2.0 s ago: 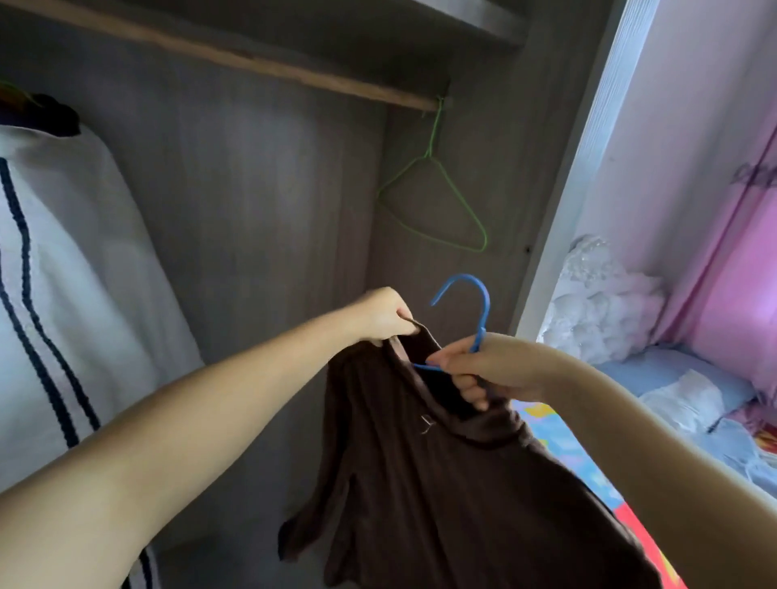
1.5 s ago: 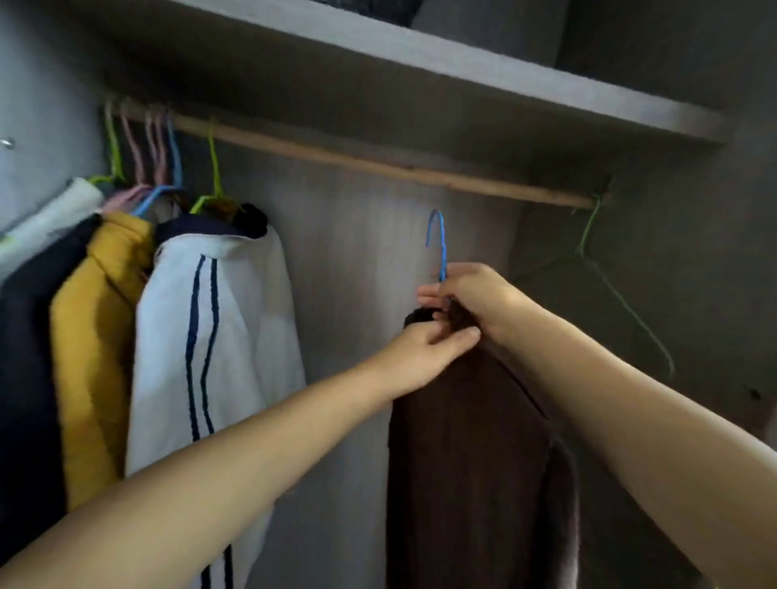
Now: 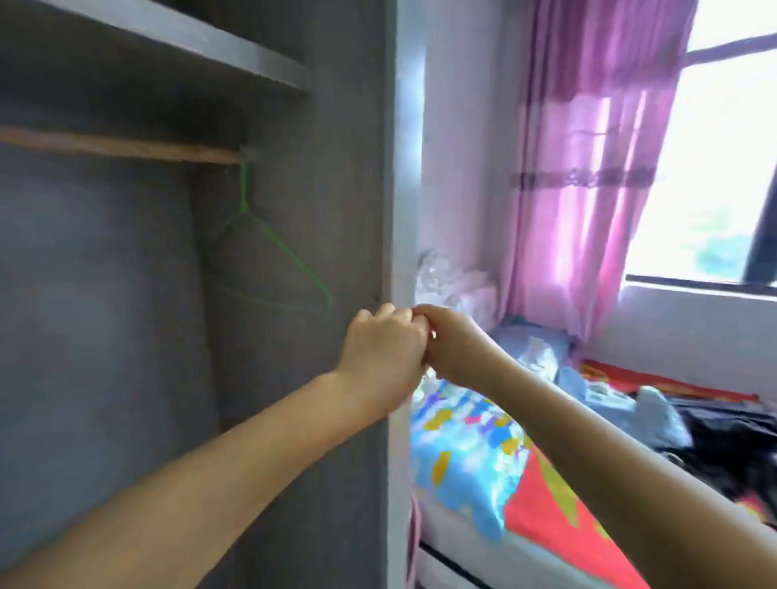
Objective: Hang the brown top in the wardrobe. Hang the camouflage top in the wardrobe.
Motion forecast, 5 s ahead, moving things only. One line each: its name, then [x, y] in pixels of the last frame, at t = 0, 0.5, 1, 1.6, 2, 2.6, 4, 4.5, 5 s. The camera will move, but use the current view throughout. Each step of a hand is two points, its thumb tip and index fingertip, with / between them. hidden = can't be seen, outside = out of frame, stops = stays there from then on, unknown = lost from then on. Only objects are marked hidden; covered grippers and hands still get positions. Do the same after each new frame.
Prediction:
camouflage-print top: hidden outside outside outside outside outside outside [667, 376] [573, 400]
left hand: [426, 345]/[419, 320] outside outside outside outside outside outside [687, 272]/[679, 287] [616, 316]/[618, 330]
right hand: [418, 348]/[411, 336] outside outside outside outside outside outside outside [675, 262]/[661, 260]

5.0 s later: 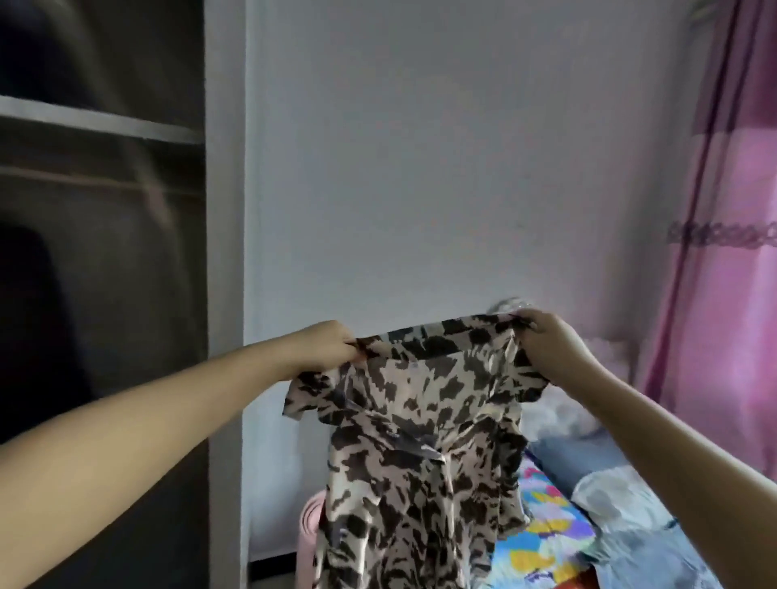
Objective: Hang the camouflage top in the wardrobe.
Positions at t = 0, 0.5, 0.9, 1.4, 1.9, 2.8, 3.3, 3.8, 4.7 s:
camouflage-print top: [419, 461] [214, 516] [52, 499] [40, 427] [78, 376] outside outside [19, 442] outside
green wire hanger: hidden hidden [224, 252] [224, 252] [211, 250] outside outside outside outside
left hand: [367, 357]/[354, 370] [93, 378]/[118, 373] outside [45, 311]/[35, 321] [64, 288]/[65, 294] [20, 295]/[18, 305] outside [12, 335]/[23, 339] outside
right hand: [519, 327]/[496, 320] [303, 365]/[275, 362] [160, 368]/[142, 369] [160, 261]/[175, 248] [215, 245]/[221, 244] [52, 297]/[20, 327] [34, 325]/[11, 357] [5, 324]/[1, 334] outside

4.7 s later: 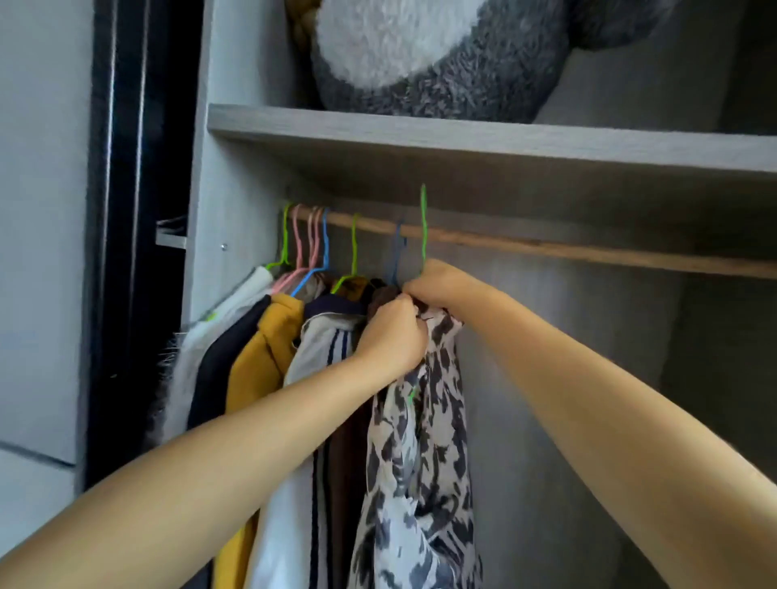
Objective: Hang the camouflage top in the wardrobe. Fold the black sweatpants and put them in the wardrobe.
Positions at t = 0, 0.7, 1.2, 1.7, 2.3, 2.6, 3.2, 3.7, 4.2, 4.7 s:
camouflage-print top: [419, 461] [339, 409] [334, 470] outside hidden hidden hidden hidden hidden hidden
green wire hanger: [424, 273] [330, 266] [332, 279] hidden hidden hidden hidden hidden hidden hidden
left hand: [412, 311]/[411, 306] [304, 313]/[316, 280] [357, 389]/[385, 353] outside unknown
right hand: [404, 289]/[408, 294] [313, 279]/[323, 289] [416, 368]/[429, 347] outside unknown

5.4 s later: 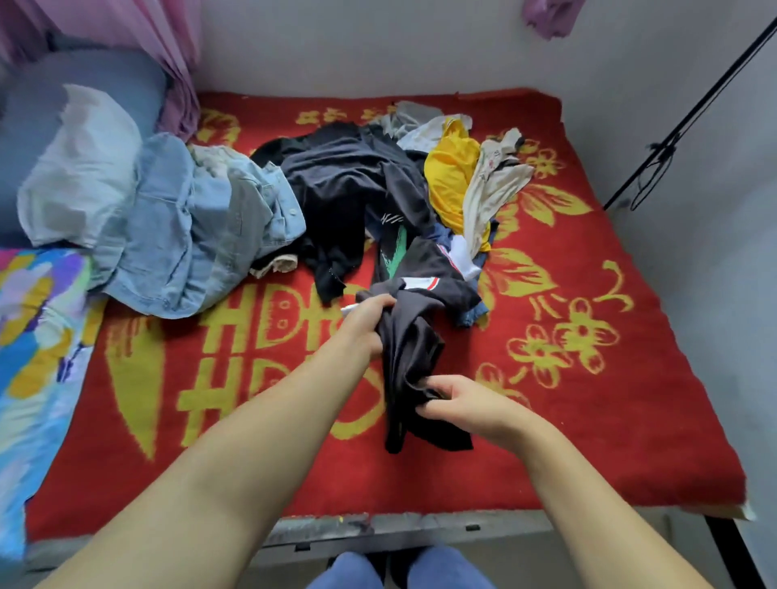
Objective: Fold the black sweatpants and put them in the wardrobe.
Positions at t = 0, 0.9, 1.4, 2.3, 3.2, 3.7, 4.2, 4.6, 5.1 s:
black number 23 jersey with white sleeves: [415, 334] [409, 334] [422, 312] [448, 296] [482, 334] [420, 297] [465, 265] [417, 291] [379, 271]
left hand: [401, 306]/[409, 306] [403, 278]/[414, 285] [388, 328]/[401, 325] [387, 214]/[396, 195] [486, 194]/[479, 203] [323, 71]/[309, 84] [357, 123]/[360, 140] outside/[287, 61] outside/[135, 84]
right hand: [416, 413]/[401, 410] [444, 384]/[439, 395] [455, 283]/[443, 279] [536, 198]/[506, 207] [522, 153]/[514, 143] [586, 195]/[571, 211] [670, 14]/[642, 53] [604, 81]/[582, 95] [613, 84]/[596, 104]

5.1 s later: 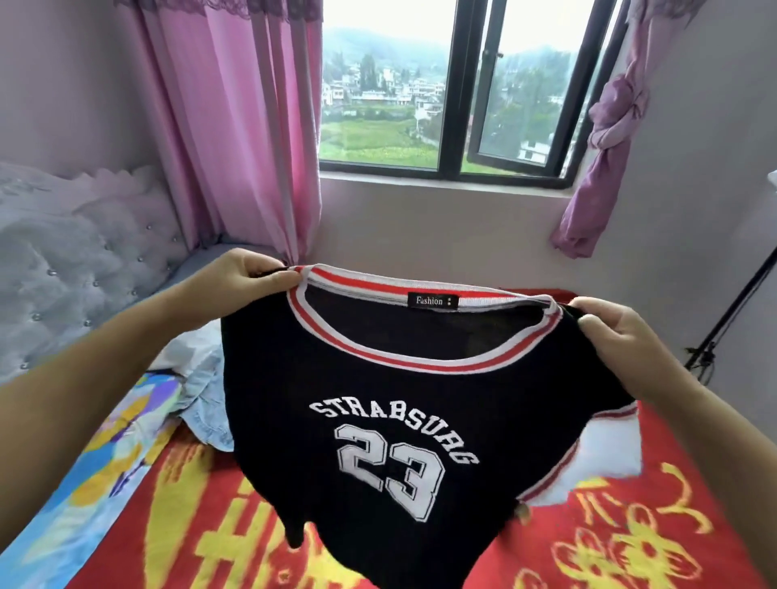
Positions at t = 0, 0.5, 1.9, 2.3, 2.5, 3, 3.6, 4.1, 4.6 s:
black number 23 jersey with white sleeves: [407, 425] [399, 431] [313, 379] [270, 337] [242, 289] [323, 524] [332, 562] [331, 556] [330, 552]
left hand: [303, 273]/[290, 299] [387, 295]/[395, 307] [277, 266]/[283, 265] [192, 208]/[186, 210] [136, 192]/[121, 194] outside outside outside outside
right hand: [570, 319]/[556, 331] [415, 277]/[408, 298] [411, 346]/[421, 354] [417, 283]/[416, 289] [413, 235]/[401, 238] [445, 519]/[439, 497] [459, 579]/[472, 567] outside outside

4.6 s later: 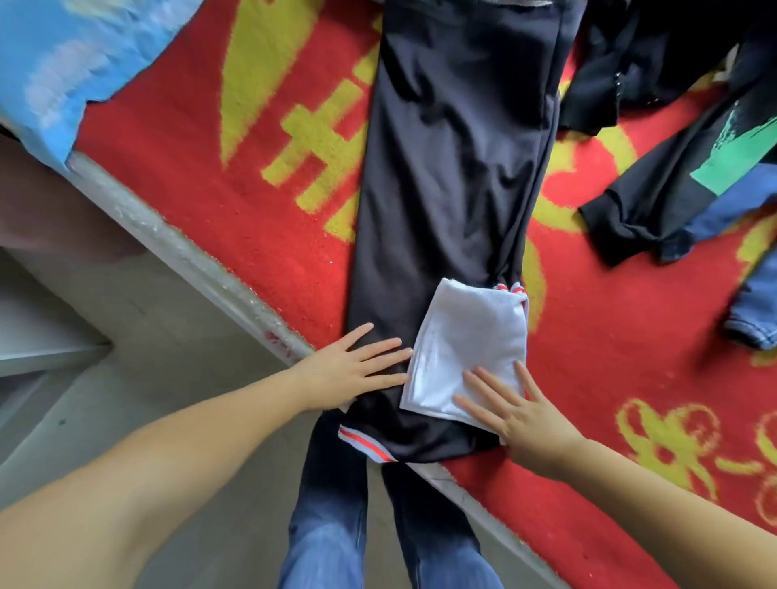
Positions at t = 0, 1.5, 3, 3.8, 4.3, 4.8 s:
black number 23 jersey with white sleeves: [449, 231] [450, 218] [441, 263] [448, 244] [442, 262] [451, 242]
left hand: [344, 377]/[403, 369] [365, 248]/[371, 253] [343, 367]/[382, 381] [381, 321]/[421, 281] [368, 220]/[384, 222] [398, 292]/[434, 233]
right hand: [533, 463]/[473, 405] [502, 285]/[523, 273] [487, 368]/[451, 354] [474, 334]/[451, 286] [514, 246]/[498, 229] [468, 296]/[467, 229]

